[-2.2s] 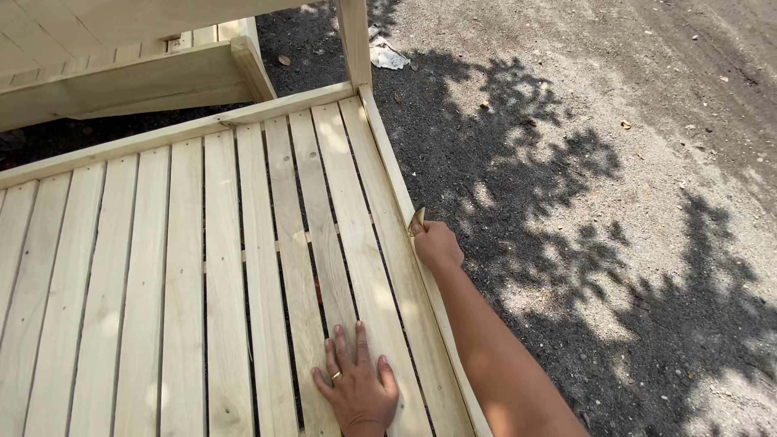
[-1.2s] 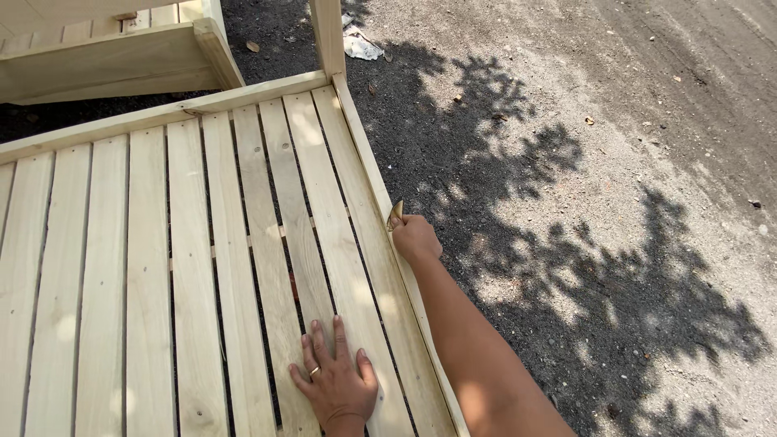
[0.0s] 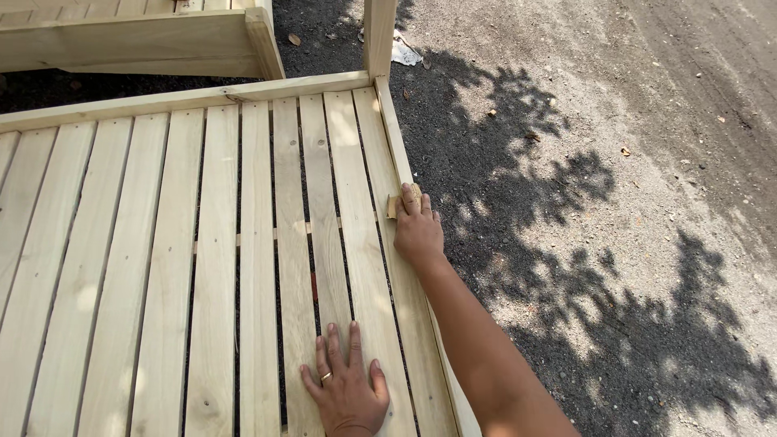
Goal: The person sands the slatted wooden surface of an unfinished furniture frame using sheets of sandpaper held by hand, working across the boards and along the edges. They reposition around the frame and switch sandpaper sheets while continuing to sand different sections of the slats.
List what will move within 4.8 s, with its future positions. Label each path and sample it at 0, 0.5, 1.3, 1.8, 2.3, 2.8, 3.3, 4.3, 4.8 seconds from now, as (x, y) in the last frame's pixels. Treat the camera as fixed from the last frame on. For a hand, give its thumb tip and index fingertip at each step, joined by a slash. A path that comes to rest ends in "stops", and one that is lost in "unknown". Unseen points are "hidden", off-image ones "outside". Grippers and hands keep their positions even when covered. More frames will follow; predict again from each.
folded tan and black sandpaper sheet: (403, 202) (427, 330) (346, 284) (334, 115) (316, 160) (298, 312) outside (269, 230) outside
left hand: (372, 364)/(350, 320) (369, 355)/(348, 315) (373, 374)/(340, 334) (385, 378)/(351, 339) (339, 370)/(290, 369) (385, 432)/outside (386, 436)/outside outside outside
right hand: (403, 224)/(401, 198) (424, 360)/(427, 321) (347, 313)/(327, 283) (322, 135)/(322, 114) (314, 181)/(299, 170) (328, 312)/(302, 331) (339, 418)/outside (297, 219)/(279, 248) outside

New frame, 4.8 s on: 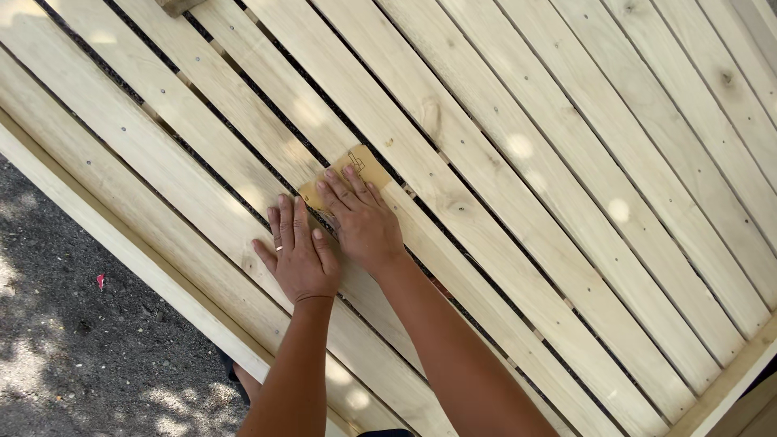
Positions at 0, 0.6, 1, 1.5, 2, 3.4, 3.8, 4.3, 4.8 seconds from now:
folded tan and black sandpaper sheet: (345, 180) (348, 175) (459, 266) (507, 249) (397, 38) (357, 116) (396, 190) (267, 146) (307, 260)
left hand: (312, 232)/(294, 201) (313, 216)/(298, 185) (329, 214)/(310, 182) (327, 215)/(309, 182) (325, 218)/(307, 185) (330, 213)/(311, 180) (332, 207)/(313, 173) (191, 222)/(129, 209) (153, 208)/(157, 204)
right hand: (345, 222)/(327, 192) (353, 224)/(332, 193) (449, 300)/(438, 264) (487, 273)/(486, 242) (384, 76)/(379, 41) (348, 156)/(336, 118) (394, 234)/(377, 195) (260, 186)/(244, 156) (305, 299)/(284, 277)

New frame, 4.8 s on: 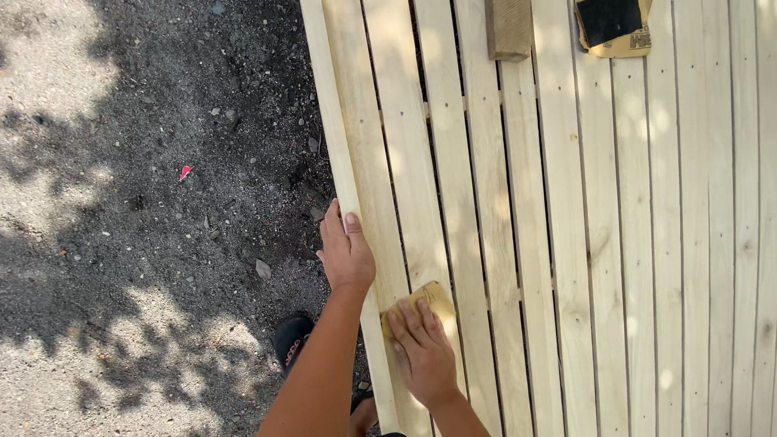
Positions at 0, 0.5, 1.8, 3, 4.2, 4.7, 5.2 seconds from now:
folded tan and black sandpaper sheet: (419, 313) (420, 309) (382, 118) (362, 182) (338, 27) (382, 238) (355, 107)
left hand: (348, 212)/(334, 199) (347, 213)/(340, 198) (333, 179)/(312, 162) (383, 192)/(359, 163) (354, 43)/(338, 4) (397, 248)/(380, 217) (364, 129)/(352, 89)
right hand: (399, 344)/(393, 316) (401, 347)/(395, 316) (360, 160)/(351, 131) (427, 151)/(438, 114) (429, 160)/(441, 117) stops

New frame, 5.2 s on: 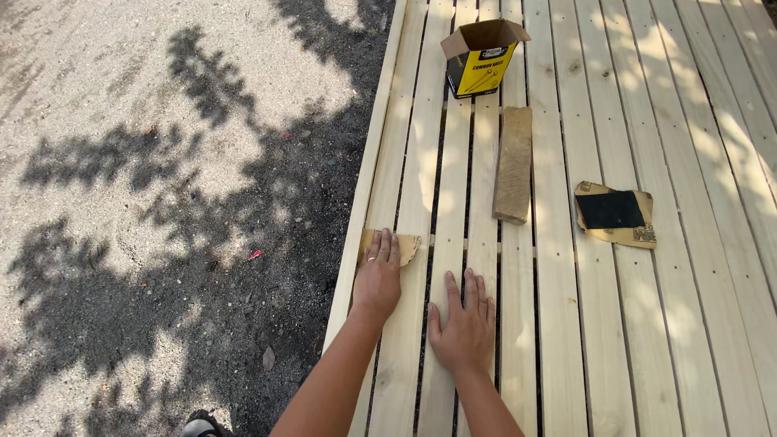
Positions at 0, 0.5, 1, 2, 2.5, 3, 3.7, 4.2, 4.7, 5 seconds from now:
folded tan and black sandpaper sheet: (390, 248) (340, 383) (361, 229) (369, 190) (363, 234) (370, 220) (362, 182) (350, 211) (367, 213) (370, 174)
left hand: (391, 266)/(391, 235) (341, 407)/(346, 370) (362, 249)/(363, 223) (373, 208)/(374, 183) (362, 254)/(365, 227) (368, 234)/(353, 206) (365, 193)/(361, 193) (356, 213)/(352, 227) (355, 233)/(359, 201) (363, 196)/(361, 173)
right hand: (434, 305)/(452, 272) (433, 301)/(451, 269) (433, 306)/(451, 274) (436, 308)/(454, 280) (436, 308)/(454, 280) (435, 308)/(453, 277) (436, 308)/(455, 278) (436, 309)/(454, 280) (429, 300)/(451, 277) (420, 286)/(454, 277)

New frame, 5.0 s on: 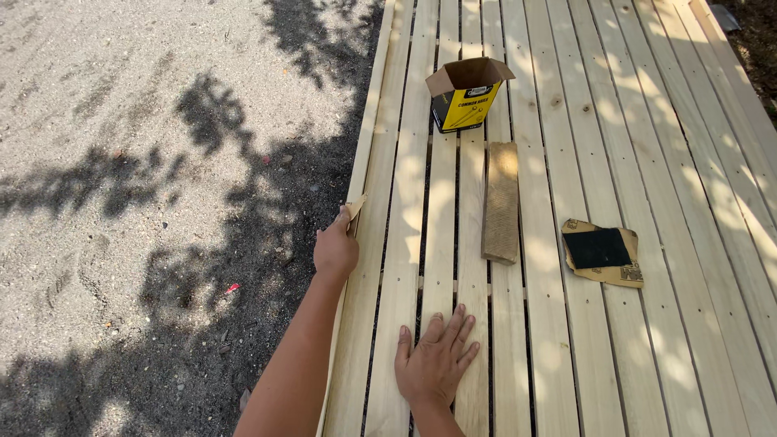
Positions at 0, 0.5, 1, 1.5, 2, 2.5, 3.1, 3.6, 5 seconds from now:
folded tan and black sandpaper sheet: (353, 209) (351, 223) (346, 245) (349, 240) (350, 242) (354, 224) (352, 230) (360, 228) (385, 304)
left hand: (346, 232)/(344, 207) (346, 242)/(343, 222) (341, 263)/(339, 241) (345, 255)/(341, 234) (343, 261)/(340, 236) (346, 246)/(344, 228) (344, 249)/(342, 229) (350, 255)/(357, 222) (337, 226)/(337, 233)

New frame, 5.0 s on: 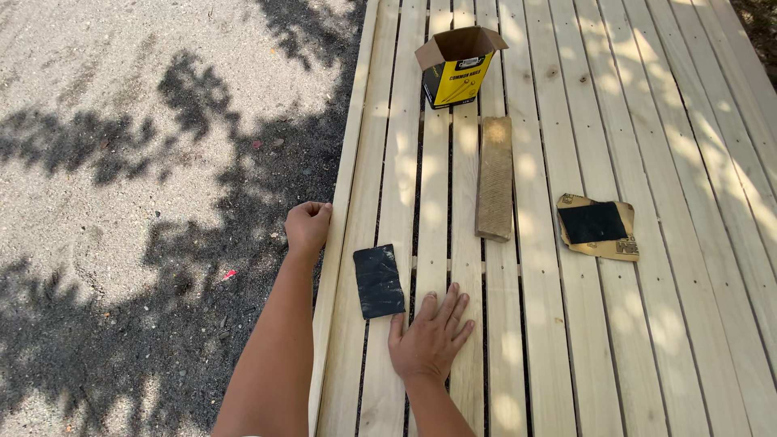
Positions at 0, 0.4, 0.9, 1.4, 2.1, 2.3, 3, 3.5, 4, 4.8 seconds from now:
folded tan and black sandpaper sheet: (379, 282) (379, 282) (379, 282) (377, 278) (344, 272) (345, 270) (380, 176) outside (396, 242) (419, 374)
left hand: (328, 206)/(329, 212) (330, 207)/(327, 211) (349, 229)/(333, 209) (368, 321)/(381, 267) (355, 301)/(350, 257) (349, 287)/(347, 259) (387, 192)/(379, 172) outside/(383, 420) (408, 257)/(404, 233) (417, 405)/(424, 372)
right hand: (402, 315)/(435, 296) (402, 315)/(436, 296) (401, 315)/(435, 295) (400, 310)/(433, 294) (400, 308)/(433, 293) (401, 308)/(434, 295) (403, 309)/(436, 296) (451, 313)/(462, 288) (470, 338)/(479, 302) (496, 344)/(502, 306)

